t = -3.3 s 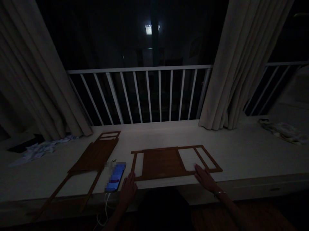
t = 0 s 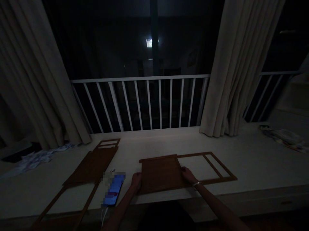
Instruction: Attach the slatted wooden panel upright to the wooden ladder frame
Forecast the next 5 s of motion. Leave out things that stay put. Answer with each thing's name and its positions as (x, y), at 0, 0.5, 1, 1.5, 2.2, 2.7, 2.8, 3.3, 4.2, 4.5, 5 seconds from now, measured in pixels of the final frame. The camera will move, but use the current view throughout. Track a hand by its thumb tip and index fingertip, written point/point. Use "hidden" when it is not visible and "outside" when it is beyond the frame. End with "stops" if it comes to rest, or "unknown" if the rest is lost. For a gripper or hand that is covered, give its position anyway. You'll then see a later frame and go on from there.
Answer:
left hand: (145, 174)/(146, 176) (144, 175)/(144, 178) (140, 186)/(139, 186) (139, 197)/(139, 190) (139, 195)/(139, 194) (139, 196)/(139, 194) (139, 196)/(139, 194) (139, 196)/(139, 193) (137, 198)/(138, 192) (135, 200)/(138, 192) (133, 193)/(137, 190)

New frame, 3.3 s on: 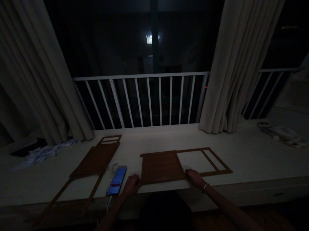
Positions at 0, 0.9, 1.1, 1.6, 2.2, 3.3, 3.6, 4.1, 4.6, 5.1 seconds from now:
left hand: (140, 185)/(140, 183) (139, 187)/(139, 182) (136, 188)/(139, 182) (134, 182)/(138, 180) (137, 168)/(138, 160) (144, 151)/(144, 150) stops
right hand: (190, 178)/(187, 176) (188, 180)/(187, 177) (189, 181)/(187, 177) (192, 177)/(188, 176) (185, 162)/(183, 159) (176, 148)/(174, 147) stops

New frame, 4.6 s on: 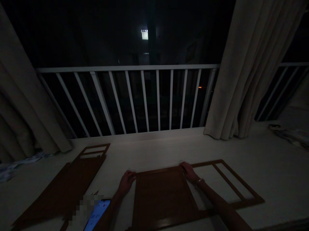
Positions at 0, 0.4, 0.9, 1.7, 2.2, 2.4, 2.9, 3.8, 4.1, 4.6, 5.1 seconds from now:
left hand: (136, 176)/(137, 174) (136, 177)/(137, 174) (136, 177)/(137, 174) (132, 176)/(132, 173) (125, 183)/(127, 180) (127, 195)/(128, 191) outside/(121, 223) outside outside outside outside
right hand: (183, 170)/(180, 166) (183, 170)/(180, 167) (183, 170)/(180, 166) (186, 171)/(181, 163) (198, 181)/(191, 172) (202, 191)/(197, 181) (223, 227)/(214, 214) outside outside outside outside

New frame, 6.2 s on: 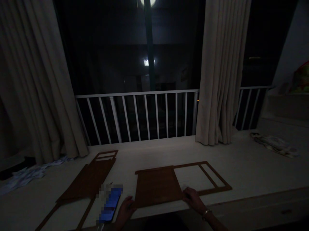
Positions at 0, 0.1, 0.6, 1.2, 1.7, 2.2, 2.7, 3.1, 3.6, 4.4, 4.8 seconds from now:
right hand: (185, 199)/(184, 195) (185, 199)/(184, 195) (185, 198)/(184, 195) (185, 199)/(184, 195) (189, 202)/(185, 190) (189, 202)/(185, 190) (189, 202)/(185, 190) (188, 202)/(185, 190) (188, 202)/(185, 190) (177, 201)/(173, 196) (171, 199)/(168, 196)

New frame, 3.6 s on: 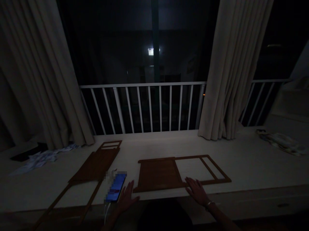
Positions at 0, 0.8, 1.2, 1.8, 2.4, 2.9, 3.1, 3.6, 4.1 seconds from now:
slatted wooden panel: (159, 173) (158, 173) (158, 172) (158, 170) (158, 164) (154, 152) (152, 150) (150, 145) (150, 143)
left hand: (137, 197)/(134, 182) (153, 192)/(153, 183) (152, 190)/(152, 180) (151, 188)/(154, 178) (149, 175)/(156, 167) (147, 160)/(153, 152) (146, 157)/(151, 149) (144, 153)/(147, 144) (143, 152)/(146, 143)
right hand: (188, 190)/(185, 180) (177, 188)/(174, 184) (172, 186)/(169, 183) (169, 182)/(169, 182) (171, 175)/(167, 170) (164, 183)/(162, 178) (161, 184)/(160, 176) (159, 187)/(160, 179) (164, 185)/(162, 181)

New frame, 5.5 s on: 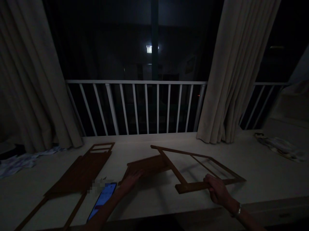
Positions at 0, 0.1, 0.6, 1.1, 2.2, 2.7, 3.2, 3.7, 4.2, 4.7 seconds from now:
slatted wooden panel: (147, 166) (150, 172) (156, 193) (154, 202) hidden hidden (151, 195) stops
wooden ladder frame: (194, 169) (194, 168) (193, 171) (191, 169) (172, 156) (171, 156) (171, 153) (173, 157) (175, 160) (177, 159)
left hand: (133, 182)/(145, 174) (134, 185)/(147, 177) (141, 213)/(154, 202) (137, 226)/(152, 213) unknown
right hand: (210, 190)/(203, 183) (209, 189)/(203, 182) (200, 187)/(197, 184) (188, 179)/(187, 178) (155, 152)/(158, 152) (154, 150)/(156, 151) (154, 150)/(157, 151) (155, 152)/(158, 154) (157, 155)/(160, 157) (144, 159)/(149, 156)

